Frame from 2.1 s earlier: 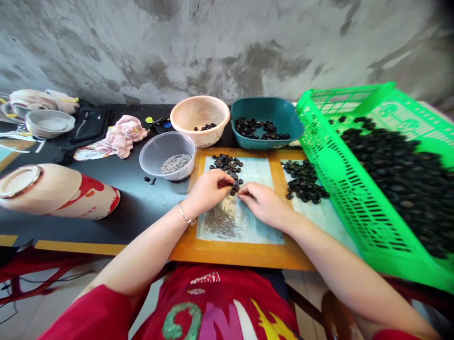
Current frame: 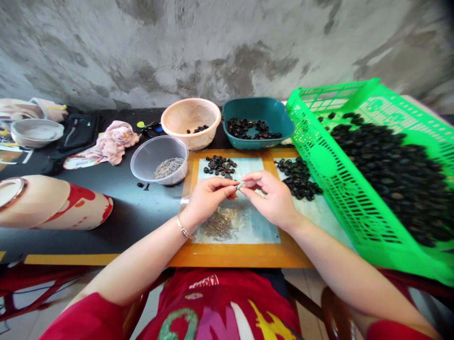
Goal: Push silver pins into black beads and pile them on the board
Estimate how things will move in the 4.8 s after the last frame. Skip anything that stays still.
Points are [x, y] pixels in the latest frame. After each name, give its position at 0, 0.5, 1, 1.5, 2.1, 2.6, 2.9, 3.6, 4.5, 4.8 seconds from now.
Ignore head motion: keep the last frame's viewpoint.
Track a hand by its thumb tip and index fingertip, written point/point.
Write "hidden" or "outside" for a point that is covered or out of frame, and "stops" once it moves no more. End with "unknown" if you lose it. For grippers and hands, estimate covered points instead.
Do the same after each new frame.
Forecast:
round black bead: hidden hidden hidden hidden [272, 187] [248, 187] [247, 188] [246, 193] stops
left hand: [237, 189]/[239, 185] [239, 188]/[237, 184] [239, 189]/[237, 185] [234, 182]/[234, 181] [238, 186]/[236, 184] [241, 190]/[237, 184] [241, 192]/[238, 186] stops
right hand: [242, 189]/[242, 181] [243, 185]/[243, 190] [241, 187]/[239, 194] [268, 185]/[267, 183] [274, 191]/[271, 188] [249, 192]/[244, 182] [247, 193]/[241, 186] [244, 197]/[243, 191] [244, 199]/[244, 192] [241, 198]/[242, 193]

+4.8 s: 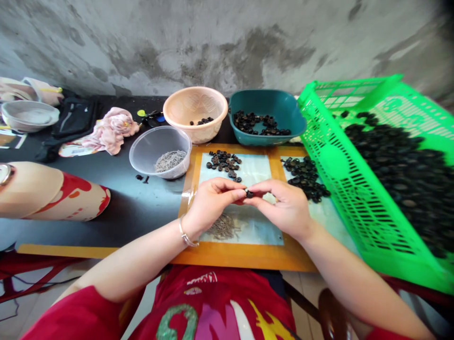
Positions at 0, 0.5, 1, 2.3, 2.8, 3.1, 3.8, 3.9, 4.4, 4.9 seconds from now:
round black bead: [250, 194] [247, 197] [248, 202] [245, 203] [251, 199] [251, 202] [252, 197] [251, 197] [260, 194] hidden
left hand: [249, 193]/[245, 189] [249, 191]/[245, 195] [252, 194]/[246, 200] [254, 192]/[239, 205] [261, 215]/[259, 196] [262, 217]/[261, 202] [254, 203]/[253, 198] [253, 202]/[248, 202] [240, 178]/[240, 182] [230, 184]/[231, 175]
right hand: [246, 197]/[248, 192] [247, 200]/[248, 193] [245, 205]/[235, 191] [242, 209]/[242, 205] [246, 205]/[245, 202] [247, 208]/[246, 205] [248, 203]/[245, 194] [246, 204]/[242, 191] [255, 198]/[251, 192] [399, 135]/[349, 137]

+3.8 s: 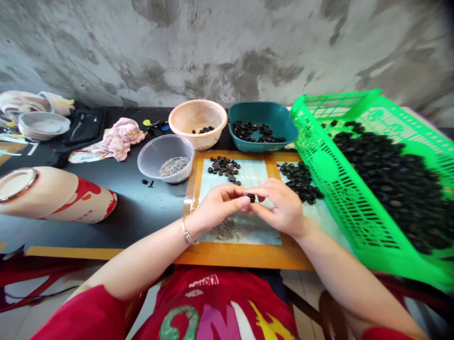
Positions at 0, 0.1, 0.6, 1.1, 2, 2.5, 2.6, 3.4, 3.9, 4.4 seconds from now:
small black bead: hidden hidden hidden hidden [228, 196] [226, 192] [228, 191] [235, 192] [240, 192] [241, 191]
left hand: [253, 202]/[251, 198] [252, 201]/[247, 202] [240, 181]/[239, 185] [230, 187]/[231, 179] [233, 198]/[236, 196] [229, 194]/[232, 194] [231, 194]/[235, 193] [240, 202]/[240, 199] [247, 196]/[240, 191] [245, 195]/[244, 188]
right hand: [247, 203]/[244, 195] [246, 204]/[242, 192] [254, 198]/[250, 193] [372, 142]/[333, 144] [228, 214]/[229, 216] [245, 200]/[244, 202] [243, 199]/[242, 200] [245, 199]/[241, 193] [263, 190]/[260, 182] [275, 188]/[271, 183]

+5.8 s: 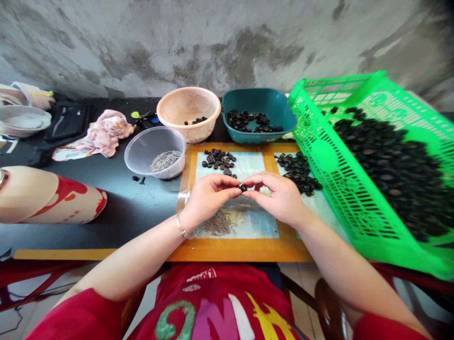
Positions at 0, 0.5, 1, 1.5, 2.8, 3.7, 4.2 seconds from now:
round black bead: [243, 187] [242, 190] [241, 198] [241, 200] [248, 196] hidden hidden
left hand: [242, 191]/[240, 184] [243, 186]/[238, 188] [248, 191]/[239, 198] [249, 191]/[237, 200] [253, 208]/[249, 198] [229, 191]/[234, 185] [233, 198]/[235, 193]
right hand: [244, 192]/[242, 186] [242, 196]/[240, 186] [240, 200]/[241, 194] [238, 205]/[233, 196] [243, 201]/[242, 195] [228, 213]/[228, 214] [244, 195]/[240, 195]

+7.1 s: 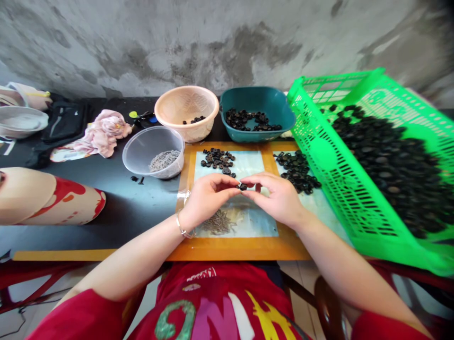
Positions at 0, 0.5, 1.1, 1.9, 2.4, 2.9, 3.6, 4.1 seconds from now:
round black bead: [243, 187] [244, 190] [244, 189] [244, 189] [243, 194] [244, 197] [245, 199] [249, 193]
left hand: [241, 191]/[238, 185] [241, 191]/[240, 186] [241, 191]/[240, 186] [242, 192]/[240, 187] [245, 192]/[242, 192] [244, 196]/[241, 195] [244, 197]/[241, 201] [249, 197]/[247, 175]
right hand: [244, 192]/[241, 183] [243, 194]/[243, 188] [243, 193]/[244, 188] [244, 194]/[244, 188] [240, 199]/[243, 192] [241, 204]/[233, 189] [241, 208]/[232, 193] [243, 198]/[239, 189]

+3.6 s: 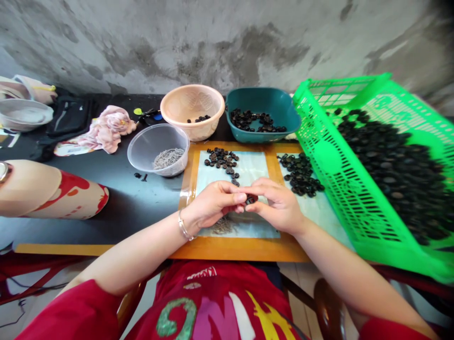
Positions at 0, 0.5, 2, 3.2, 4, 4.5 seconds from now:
small black bead: hidden hidden [232, 182] [243, 190] [243, 188] [241, 184]
left hand: [249, 197]/[246, 201] [255, 197]/[252, 175] [231, 187]/[236, 176] [248, 195]/[243, 191] [246, 194]/[243, 187] [245, 187]/[239, 181]
right hand: [246, 208]/[237, 192] [248, 198]/[244, 189] [228, 216]/[229, 218] [244, 185]/[248, 188] [247, 187]/[247, 190] [280, 177]/[284, 170]

